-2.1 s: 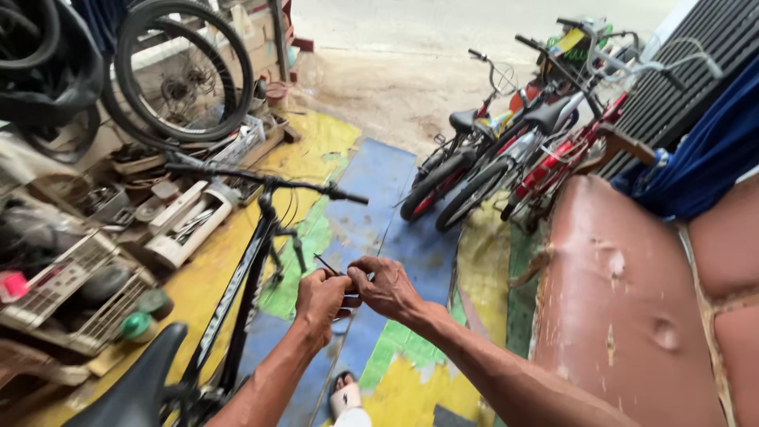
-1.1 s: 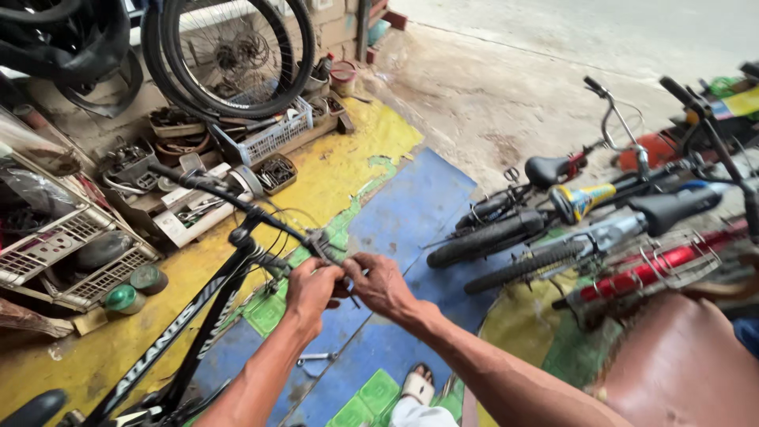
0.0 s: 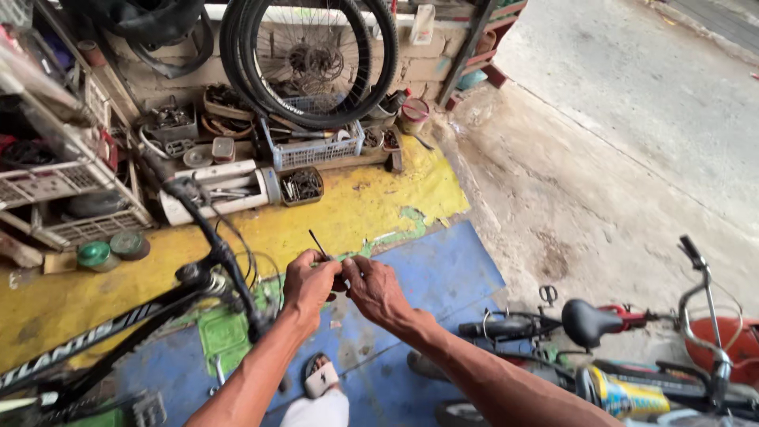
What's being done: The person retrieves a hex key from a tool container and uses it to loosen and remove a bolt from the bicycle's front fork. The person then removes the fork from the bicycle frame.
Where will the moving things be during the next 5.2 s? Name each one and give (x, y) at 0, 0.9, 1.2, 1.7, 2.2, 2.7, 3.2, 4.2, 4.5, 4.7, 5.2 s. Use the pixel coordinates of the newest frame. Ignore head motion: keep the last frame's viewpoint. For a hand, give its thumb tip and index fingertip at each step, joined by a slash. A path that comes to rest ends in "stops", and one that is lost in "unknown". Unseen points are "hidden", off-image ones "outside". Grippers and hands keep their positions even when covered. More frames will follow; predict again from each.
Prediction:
small double-ended metal tool with dark centre grip: (331, 263) (306, 203) (327, 167) (350, 143) (323, 127) (313, 139) (301, 158) (287, 172) (288, 169) (286, 168) (283, 164)
left hand: (338, 265)/(335, 267) (313, 202)/(309, 205) (334, 165)/(329, 168) (351, 138)/(348, 141) (325, 121)/(322, 125) (313, 135)/(310, 138) (302, 155)/(301, 158) (287, 167)/(285, 171) (287, 164)/(286, 168) (285, 164)/(285, 167) (282, 157)/(282, 162)
right hand: (346, 260)/(346, 275) (314, 186)/(321, 204) (340, 147)/(344, 163) (362, 119)/(365, 135) (336, 133)/(329, 127) (330, 125)/(325, 116) (303, 151)/(305, 153) (270, 178)/(275, 172) (268, 167)/(267, 166) (272, 164)/(267, 161) (261, 157)/(252, 151)

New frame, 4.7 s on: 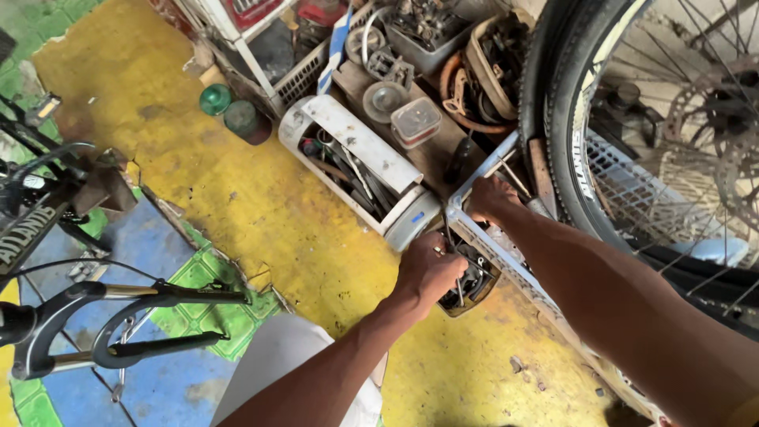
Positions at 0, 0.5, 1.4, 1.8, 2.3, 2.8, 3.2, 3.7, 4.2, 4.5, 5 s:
small double-ended metal tool with dark centre grip: (454, 266) (450, 260) (334, 165) outside hidden hidden hidden hidden hidden hidden hidden
left hand: (461, 261)/(457, 260) (462, 250)/(455, 254) (355, 175)/(364, 172) (258, 164)/(299, 174) (16, 361)/(127, 380) unknown
right hand: (480, 210)/(482, 198) (472, 189)/(475, 168) (412, 183)/(390, 184) (292, 20)/(291, 61) outside unknown

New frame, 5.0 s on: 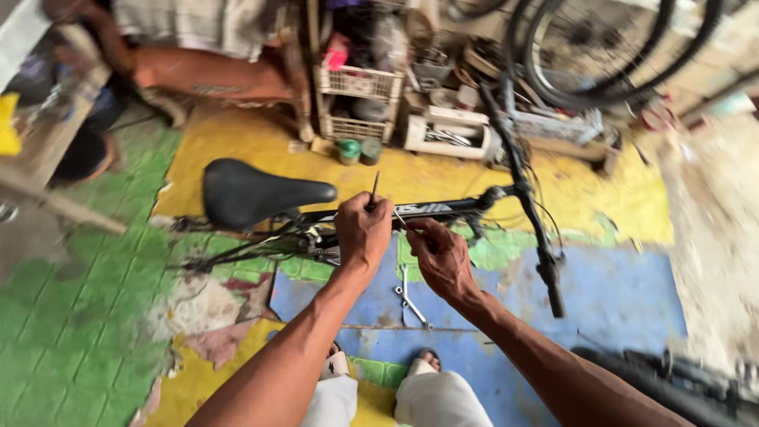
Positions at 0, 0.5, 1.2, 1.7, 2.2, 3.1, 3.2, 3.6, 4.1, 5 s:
small double-ended metal tool with dark centre grip: (371, 203) (452, 245) (449, 265) (438, 269) (424, 281) (440, 288) stops
long L-shaped steel rod (hex key): (433, 249) (500, 293) (481, 300) (475, 291) (478, 294) (486, 284) (488, 283) (496, 279) stops
left hand: (385, 199)/(381, 211) (463, 244)/(455, 253) (458, 263)/(453, 271) (448, 262)/(442, 263) (429, 274)/(427, 270) (472, 239)/(473, 232) (474, 239)/(475, 231) (482, 236)/(485, 231) stops
right hand: (411, 236)/(408, 226) (482, 277)/(476, 256) (469, 280)/(466, 268) (464, 267)/(460, 255) (465, 265)/(461, 251) (479, 256)/(477, 243) (480, 256)/(479, 242) (491, 253)/(491, 240) stops

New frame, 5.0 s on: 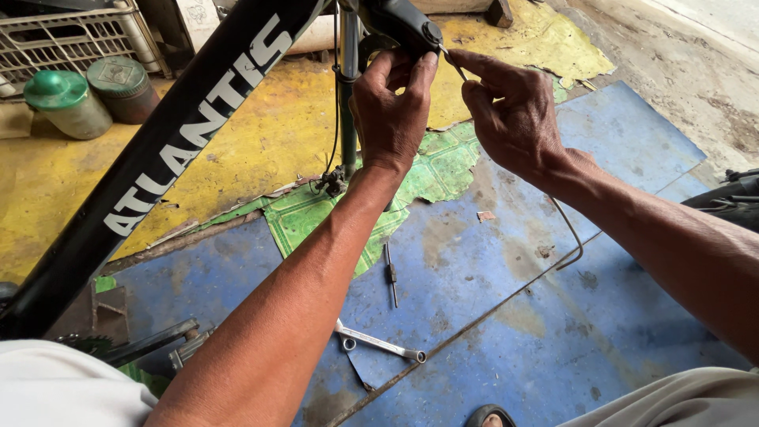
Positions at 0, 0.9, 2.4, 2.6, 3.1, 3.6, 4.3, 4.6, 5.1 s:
long L-shaped steel rod (hex key): (516, 149) (545, 148) (540, 109) (550, 98) (565, 99) (579, 99) (524, 138) (565, 112) (559, 115)
left hand: (435, 39)/(429, 37) (458, 30)/(442, 43) (451, 29)/(439, 45) (452, 29)/(437, 47) (440, 41)/(424, 57) (440, 44)/(424, 60) (416, 46)/(418, 68) (412, 46)/(411, 74) (412, 45)/(413, 77)
right hand: (471, 88)/(453, 52) (476, 80)/(457, 48) (487, 71)/(460, 48) (484, 68)/(457, 42) (479, 59)/(452, 37) (477, 57)/(448, 37) (454, 75)/(437, 48) (475, 69)/(451, 50) (469, 68)/(447, 50)

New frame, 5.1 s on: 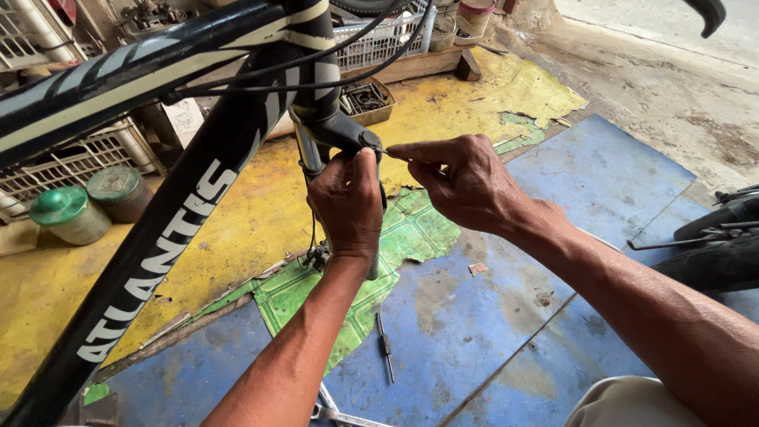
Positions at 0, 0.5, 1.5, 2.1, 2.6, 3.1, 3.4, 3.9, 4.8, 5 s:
long L-shaped steel rod (hex key): (508, 198) (501, 203) (497, 200) (449, 243) (478, 224) (441, 246) (476, 237) (477, 248) (434, 262) (490, 253)
left hand: (361, 149)/(368, 173) (363, 150)/(369, 164) (363, 145)/(369, 175) (364, 140)/(374, 170) (364, 144)/(374, 161) (364, 144)/(375, 163) (363, 144)/(364, 127) (366, 142)/(378, 162) (368, 145)/(382, 161) (367, 142)/(377, 166)
right hand: (416, 164)/(394, 150) (415, 161)/(385, 147) (411, 158)/(386, 147) (398, 179)/(385, 134) (407, 170)/(385, 135) (392, 183)/(382, 139) (401, 175)/(382, 138) (403, 175)/(385, 141) (386, 183)/(383, 140) (404, 181)/(396, 149)

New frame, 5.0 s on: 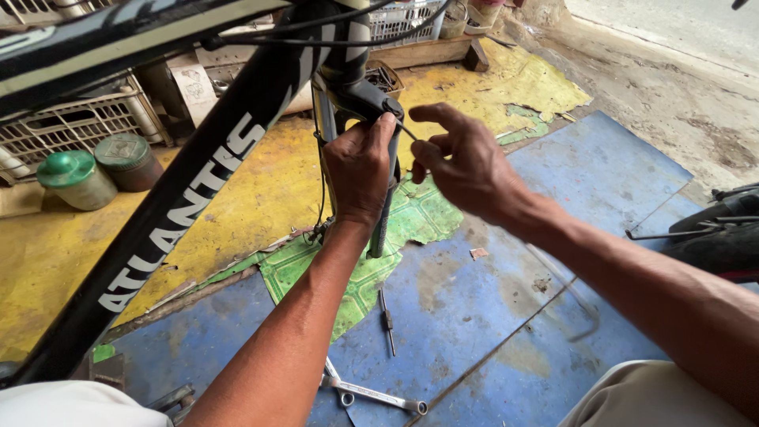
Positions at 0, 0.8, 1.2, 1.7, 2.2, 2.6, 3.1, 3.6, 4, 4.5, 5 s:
long L-shaped steel rod (hex key): (500, 222) (487, 221) (464, 211) (507, 175) (502, 167) (507, 153) (509, 121) (506, 149) (510, 141) (513, 166) (511, 179)
left hand: (387, 104)/(394, 131) (393, 110)/(396, 131) (394, 114)/(397, 136) (394, 110)/(396, 140) (391, 117)/(394, 142) (392, 116)/(391, 141) (392, 117)/(394, 139) (391, 117)/(392, 138) (393, 116)/(393, 141) (391, 124)/(395, 135) (401, 122)/(401, 126)
right hand: (420, 147)/(413, 116) (415, 136)/(406, 130) (411, 140)/(403, 143) (419, 126)/(410, 128) (417, 125)/(410, 131) (417, 119)/(413, 123) (419, 114)/(412, 116) (411, 116)/(403, 121) (416, 115)/(407, 114) (433, 129)/(420, 130) (418, 134)/(415, 145)

